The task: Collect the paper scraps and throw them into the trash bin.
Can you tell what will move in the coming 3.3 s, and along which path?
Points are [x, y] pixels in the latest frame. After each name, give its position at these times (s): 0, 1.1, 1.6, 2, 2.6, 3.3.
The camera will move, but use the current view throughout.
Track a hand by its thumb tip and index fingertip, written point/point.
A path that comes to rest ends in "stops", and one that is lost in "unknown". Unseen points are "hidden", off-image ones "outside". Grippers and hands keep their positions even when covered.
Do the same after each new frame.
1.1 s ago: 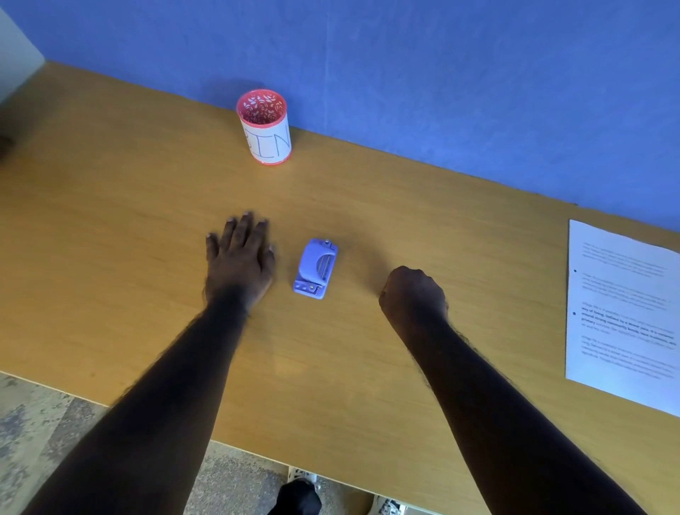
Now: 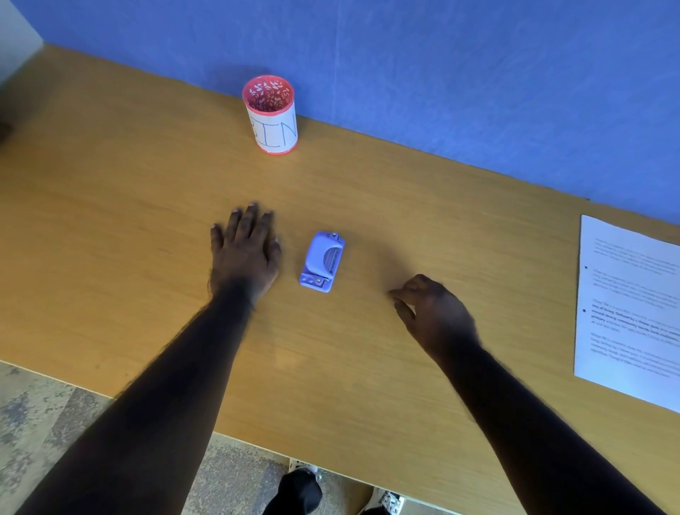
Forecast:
tiny white paper scrap: hidden [386, 297] [388, 287] [390, 280] [393, 267] hidden
right hand: [396, 303]/[388, 290] [385, 303]/[385, 290] [383, 315]/[389, 302] [381, 310]/[384, 298] [407, 273]/[388, 270] [273, 82]/[280, 85]

